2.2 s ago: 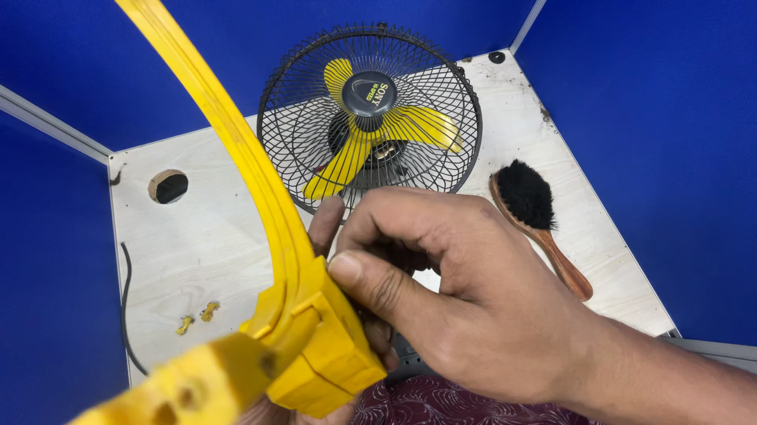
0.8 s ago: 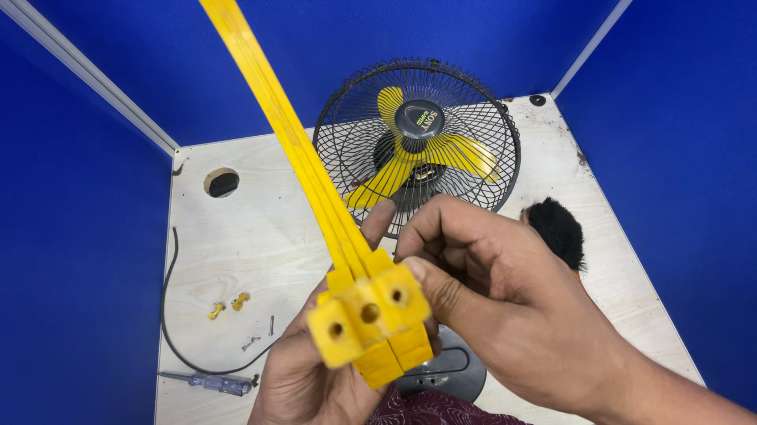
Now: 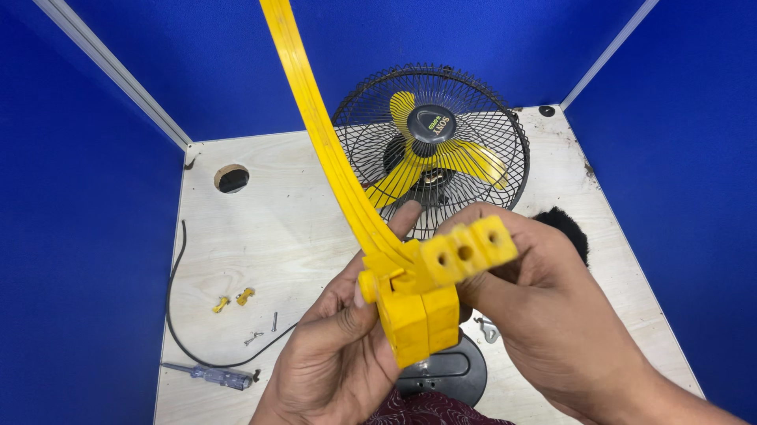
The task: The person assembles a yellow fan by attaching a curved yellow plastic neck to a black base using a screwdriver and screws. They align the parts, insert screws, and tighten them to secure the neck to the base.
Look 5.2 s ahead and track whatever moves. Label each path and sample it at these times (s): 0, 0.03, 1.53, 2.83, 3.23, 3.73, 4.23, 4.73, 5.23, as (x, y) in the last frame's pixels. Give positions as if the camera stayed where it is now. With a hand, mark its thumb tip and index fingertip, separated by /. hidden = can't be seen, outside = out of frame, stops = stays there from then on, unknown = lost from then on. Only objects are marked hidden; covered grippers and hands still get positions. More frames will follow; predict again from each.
curved yellow plastic fan neck: (388, 257) (386, 258) (396, 249) (287, 246) (275, 274) (294, 337) (288, 351) (276, 343) (263, 329)
black-handled screwdriver: hidden hidden (489, 325) (489, 325) (488, 303) (495, 332) outside outside (391, 377)
small metal screw: hidden hidden hidden hidden hidden (451, 296) (331, 337) (289, 364) (298, 352)
small metal screw: hidden hidden hidden hidden hidden hidden (295, 352) (284, 344) (267, 326)
left hand: (371, 292)/(414, 221) (370, 291)/(412, 221) (380, 288)/(391, 275) (292, 264)/(292, 245) (278, 289)/(277, 280) (291, 343)/(295, 338) (283, 362)/(287, 350) (287, 362)/(267, 339) (262, 342)/(264, 325)
right hand: (456, 280)/(438, 258) (455, 278)/(435, 256) (410, 300)/(451, 262) (505, 310)/(507, 286) (503, 332)/(519, 300) (519, 345)/(529, 317) (508, 409)/(525, 370) (458, 402)/(468, 362) (452, 347)/(449, 338)

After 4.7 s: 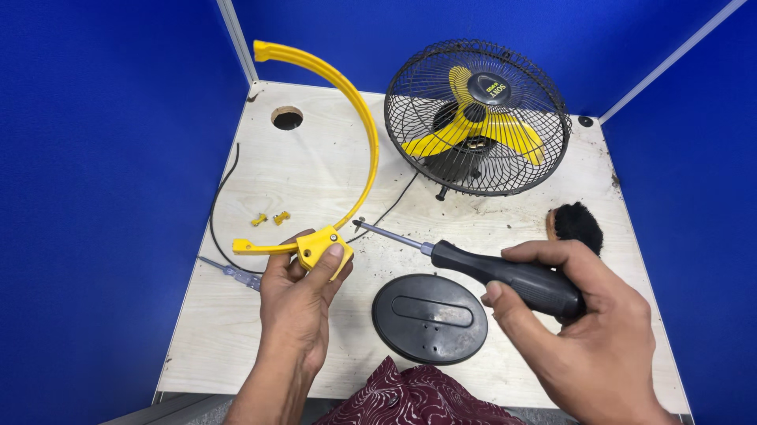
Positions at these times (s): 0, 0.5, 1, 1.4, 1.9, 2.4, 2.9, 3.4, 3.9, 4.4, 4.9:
curved yellow plastic fan neck: (326, 235) (316, 223) (320, 217) (314, 226) (331, 223) (333, 216) (328, 216) (326, 212) (324, 213) (319, 218) (319, 222)
black-handled screwdriver: (447, 255) (444, 253) (426, 261) (437, 260) (424, 239) (425, 242) (413, 248) (403, 231) (384, 230) (370, 226) (373, 218)
small metal screw: (358, 223) (356, 231) (354, 237) (355, 257) (357, 288) stops
small metal screw: (334, 237) (319, 222) (325, 224) (329, 225) (334, 226) (340, 220) (336, 224) (334, 219) (332, 221) (325, 224) (324, 229)
left hand: (336, 250)/(317, 233) (317, 228)/(313, 225) (317, 224)/(314, 220) (313, 232)/(301, 226) (332, 235)/(316, 221) (338, 231)/(319, 212) (335, 234)/(314, 211) (332, 229)/(310, 205) (330, 230)/(309, 207) (325, 236)/(303, 213) (323, 240)/(301, 217)
right hand: (494, 292)/(509, 262) (487, 265)/(482, 263) (465, 269)/(463, 270) (475, 269)/(472, 270) (464, 262)/(468, 242) (460, 269)/(469, 246) (449, 279)/(447, 250) (433, 252)/(455, 217) (429, 263)/(431, 222) (408, 247)/(425, 197) (407, 236)/(428, 181)

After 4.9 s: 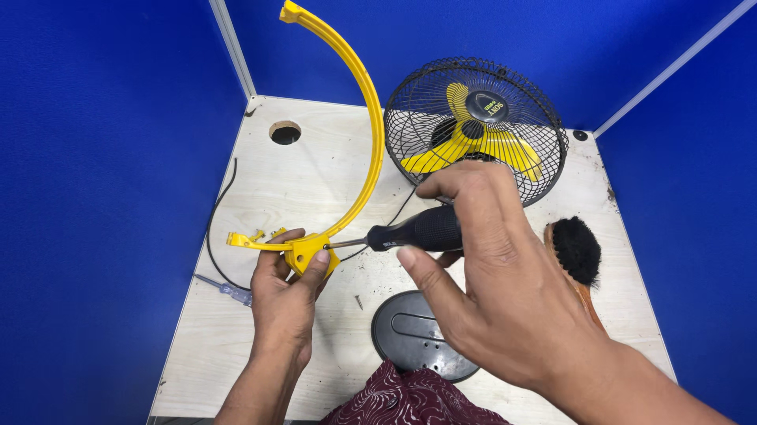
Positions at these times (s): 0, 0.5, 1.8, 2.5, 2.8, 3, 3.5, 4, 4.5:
curved yellow plastic fan neck: (321, 238) (317, 238) (316, 239) (316, 232) (299, 228) (301, 235) (300, 237) (306, 239) (307, 245)
black-handled screwdriver: (380, 238) (370, 243) (368, 251) (373, 234) (365, 238) (358, 246) (365, 247) (354, 250) (357, 252)
small metal screw: (326, 246) (324, 245) (321, 247) (322, 238) (305, 236) (307, 241) (305, 246) (308, 247) (308, 254)
left hand: (324, 256)/(302, 233) (320, 253)/(299, 231) (312, 253)/(296, 232) (317, 246)/(298, 223) (297, 245)/(282, 225) (302, 248)/(285, 228) (300, 252)/(284, 232) (304, 251)/(286, 230) (304, 259)/(286, 238)
right hand: (408, 253)/(429, 200) (393, 265)/(408, 217) (383, 274)/(409, 229) (393, 257)/(416, 204) (406, 273)/(425, 220) (403, 277)/(403, 235) (404, 274)/(429, 230) (386, 270)/(411, 219) (385, 258)/(411, 228)

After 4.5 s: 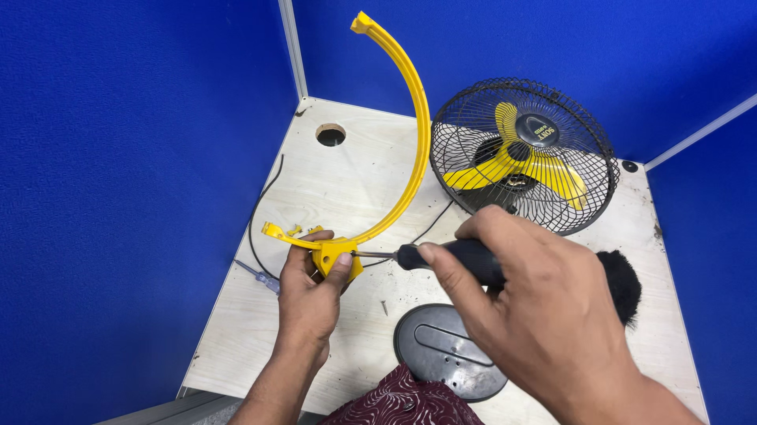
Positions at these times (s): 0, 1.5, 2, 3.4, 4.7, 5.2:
curved yellow plastic fan neck: (349, 244) (349, 226) (340, 225) (346, 241) (339, 236) (349, 244)
black-handled screwdriver: (408, 256) (425, 239) (412, 245) (416, 257) (408, 261) (417, 258)
small metal screw: (355, 253) (357, 234) (350, 232) hidden hidden hidden
left hand: (345, 257)/(330, 234) (348, 242)/(332, 220) (342, 243)/(324, 219) (347, 257)/(330, 232) (337, 253)/(321, 228) (348, 262)/(332, 235)
right hand: (435, 266)/(464, 241) (464, 262)/(498, 214) (449, 281)/(471, 239) (444, 278)/(474, 240) (439, 296)/(467, 256) (434, 282)/(452, 246)

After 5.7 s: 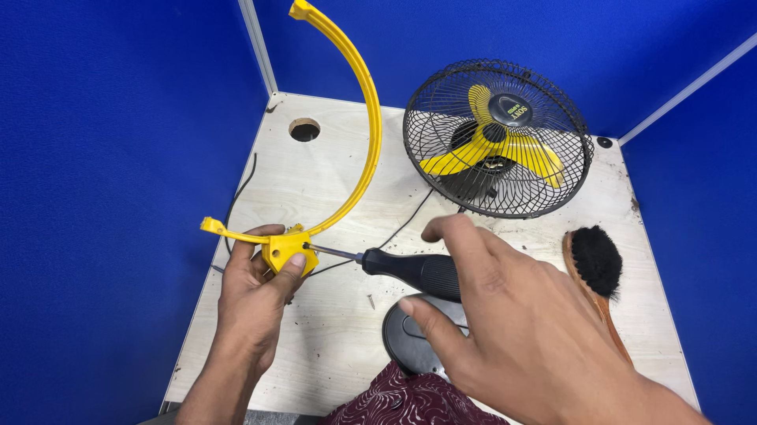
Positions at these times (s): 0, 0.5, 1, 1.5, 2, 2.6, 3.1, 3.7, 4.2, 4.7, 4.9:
curved yellow plastic fan neck: (303, 236) (313, 232) (309, 225) (299, 225) (312, 215) (306, 220) (306, 222) (304, 227) (296, 224) (295, 209) (296, 208)
black-handled screwdriver: (375, 262) (382, 265) (385, 265) (380, 271) (392, 272) (391, 280) (398, 275) (393, 276) (385, 286) (389, 275) (383, 276)
left hand: (302, 256)/(285, 231) (311, 255)/(291, 226) (306, 248)/(289, 219) (297, 248)/(279, 215) (308, 240)/(291, 206) (305, 246)/(288, 207) (304, 248)/(286, 211) (302, 253)/(283, 215) (295, 250)/(274, 209) (294, 239)/(269, 196) (295, 237)/(271, 196)
right hand: (418, 301)/(454, 269) (409, 301)/(437, 264) (421, 313)/(447, 270) (412, 293)/(445, 312) (409, 293)/(437, 302) (411, 306)/(431, 318) (413, 294)/(432, 299) (402, 290)/(422, 290) (400, 293)/(399, 313) (412, 306)/(420, 287) (395, 300)/(407, 293)

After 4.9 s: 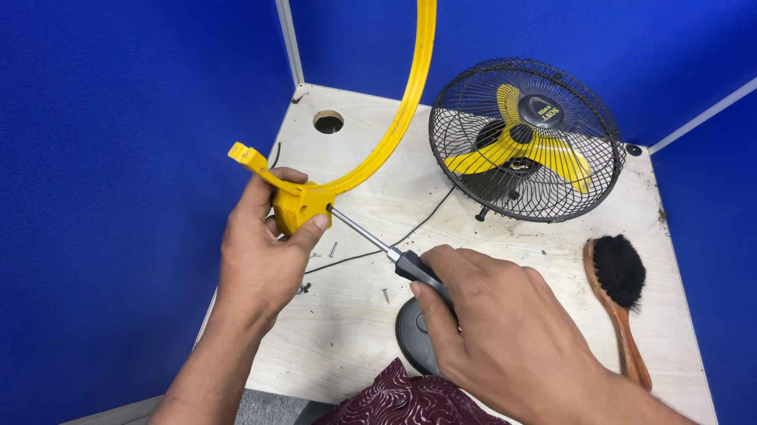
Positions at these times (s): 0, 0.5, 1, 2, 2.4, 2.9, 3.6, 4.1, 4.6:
curved yellow plastic fan neck: (325, 192) (326, 196) (322, 201) (334, 197) (336, 213) (308, 168) (367, 173) (384, 170) (434, 163)
black-handled screwdriver: (408, 266) (406, 270) (402, 268) (415, 281) (418, 279) (451, 293) (560, 305) stops
left hand: (322, 221)/(302, 179) (320, 221)/(300, 184) (319, 225)/(301, 186) (325, 225)/(306, 185) (329, 236)/(312, 200) (304, 189)/(286, 160) (321, 172)/(347, 165) (373, 195)/(366, 156) (436, 223)/(403, 107)
right hand: (418, 291)/(431, 285) (422, 285)/(419, 298) (415, 268)/(404, 303) (407, 280)/(422, 310) (417, 281)/(437, 313) (463, 271)/(441, 318) (556, 316)/(572, 311) (536, 295)/(552, 276) (521, 188)/(473, 217)

